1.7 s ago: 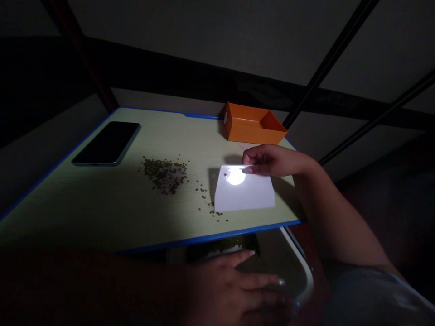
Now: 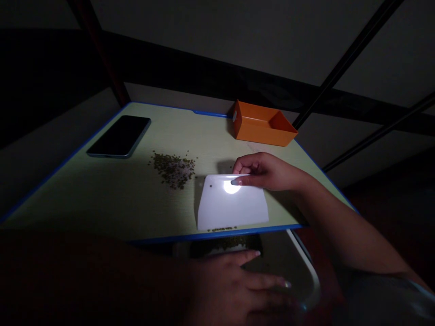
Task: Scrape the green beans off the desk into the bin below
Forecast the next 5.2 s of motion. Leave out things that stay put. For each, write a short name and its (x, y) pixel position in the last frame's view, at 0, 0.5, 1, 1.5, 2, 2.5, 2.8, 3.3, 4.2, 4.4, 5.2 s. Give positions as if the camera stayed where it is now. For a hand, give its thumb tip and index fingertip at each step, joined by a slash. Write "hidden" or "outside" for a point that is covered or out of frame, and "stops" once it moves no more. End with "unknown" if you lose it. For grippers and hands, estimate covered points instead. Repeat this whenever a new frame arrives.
white plastic scraper: (232, 203) (234, 208) (248, 161) (248, 175) (249, 184) (250, 179) (251, 196) (245, 172) (252, 179) (254, 175) (254, 191)
small scatter of green beans: (222, 229) (224, 237) (232, 195) (233, 195) (241, 206) (236, 203) (239, 199) (243, 193) (240, 200) (240, 198) (244, 213)
left hand: outside/(292, 320) outside/(292, 320) outside/(292, 322) (264, 325)/(294, 317) outside/(292, 318) outside/(294, 321) outside/(293, 319) outside/(294, 319) outside/(297, 318) outside/(295, 316) outside/(295, 318)
right hand: (233, 188)/(237, 183) (235, 193)/(240, 186) (255, 148)/(261, 145) (250, 162)/(255, 160) (252, 168)/(255, 167) (254, 165)/(259, 164) (254, 179)/(257, 175) (251, 159)/(255, 156) (256, 164)/(260, 163) (256, 162)/(262, 161) (256, 175)/(261, 173)

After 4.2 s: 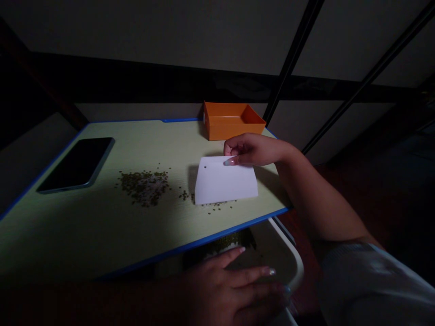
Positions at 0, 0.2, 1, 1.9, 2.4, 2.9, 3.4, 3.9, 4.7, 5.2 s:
white plastic scraper: (226, 180) (227, 176) (229, 192) (228, 179) (231, 184) (229, 190) (230, 195) (225, 197) (217, 210) (220, 196)
small scatter of green beans: (216, 205) (216, 202) (222, 216) (217, 208) (213, 217) (214, 219) (214, 223) (214, 225) (218, 234) hidden
right hand: (226, 165)/(231, 163) (227, 163)/(233, 160) (227, 176)/(233, 172) (228, 165)/(233, 163) (230, 171)/(236, 166) (230, 178)/(237, 171) (229, 182)/(236, 175) (223, 184)/(230, 178) (215, 194)/(220, 189) (220, 179)/(224, 174)

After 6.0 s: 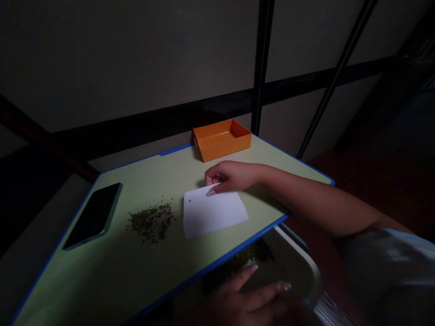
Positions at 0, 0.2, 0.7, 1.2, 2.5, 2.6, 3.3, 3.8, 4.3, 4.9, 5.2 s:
white plastic scraper: (213, 211) (213, 197) (221, 185) (223, 197) (252, 189) (252, 190) (246, 168) (239, 171) (247, 186) (254, 199) (254, 206)
small scatter of green beans: hidden hidden (209, 213) (216, 222) (212, 224) stops
left hand: outside/(301, 321) outside/(301, 324) outside/(304, 324) outside outside/(308, 324) stops
right hand: (210, 195)/(214, 191) (210, 184)/(213, 180) (219, 173)/(221, 170) (219, 182)/(222, 178) (247, 178)/(248, 170) (247, 180)/(249, 172) (242, 159)/(246, 153) (237, 161)/(238, 157) (244, 170)/(243, 168) (249, 189)/(252, 179) (248, 198)/(250, 185)

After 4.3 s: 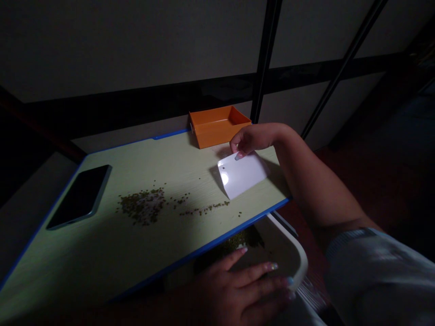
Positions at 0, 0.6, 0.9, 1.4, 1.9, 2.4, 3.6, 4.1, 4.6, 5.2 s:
white plastic scraper: (242, 175) (248, 187) (248, 194) (246, 198) (237, 204) (210, 190) (208, 179) (225, 162) (224, 175) (234, 175)
small scatter of green beans: (205, 209) (205, 209) (205, 209) (205, 209) (205, 209) hidden (197, 211) (206, 201) (213, 200) (211, 200)
left hand: (266, 322)/(290, 301) (265, 319)/(290, 299) (265, 323)/(289, 300) (266, 322)/(290, 300) outside/(290, 300) (267, 325)/(288, 303) (254, 308)/(281, 293) (258, 311)/(285, 290) (262, 314)/(287, 296) (262, 319)/(287, 300)
right hand: (240, 158)/(239, 157) (244, 177)/(247, 168) (243, 185)/(245, 173) (245, 190)/(247, 175) (234, 192)/(239, 178) (209, 181)/(215, 173) (205, 165)/(212, 161) (225, 151)/(232, 146) (223, 164)/(228, 158) (234, 163)/(236, 157)

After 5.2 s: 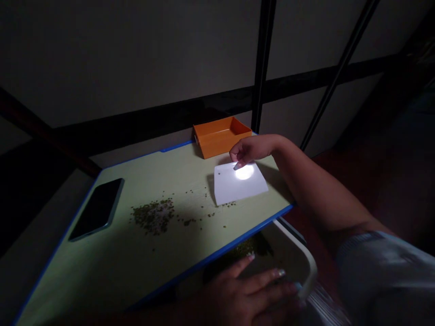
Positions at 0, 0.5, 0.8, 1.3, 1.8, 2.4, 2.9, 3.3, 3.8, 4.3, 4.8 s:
white plastic scraper: (239, 183) (238, 185) (240, 186) (244, 186) (243, 185) (238, 199) (241, 211) (242, 214) (224, 227) (210, 200) (220, 199)
small scatter of green beans: (217, 207) (210, 214) (211, 215) (210, 215) (211, 215) (219, 224) (229, 241) (190, 222) (190, 222) (189, 223) (188, 224)
left hand: outside/(300, 310) outside/(299, 310) outside/(300, 310) outside/(300, 310) outside/(301, 311) outside/(301, 309) outside/(301, 311) outside/(301, 312) outside/(298, 309) (275, 324)/(293, 296) outside/(294, 300)
right hand: (238, 171)/(240, 165) (237, 172)/(238, 166) (239, 174)/(240, 167) (240, 174)/(242, 168) (242, 173)/(241, 167) (235, 186)/(238, 178) (236, 204)/(238, 187) (237, 205)/(238, 190) (218, 213)/(223, 200) (206, 190)/(213, 183) (211, 188)/(221, 182)

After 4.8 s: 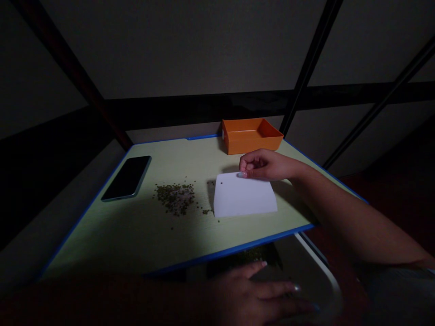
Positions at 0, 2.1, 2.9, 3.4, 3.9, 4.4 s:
white plastic scraper: (244, 196) (240, 196) (233, 193) (231, 192) stops
right hand: (238, 182)/(246, 179) (239, 182)/(248, 178) (231, 180)/(241, 177) (228, 179)/(237, 178) (230, 173)/(232, 174) (230, 174)/(230, 174)

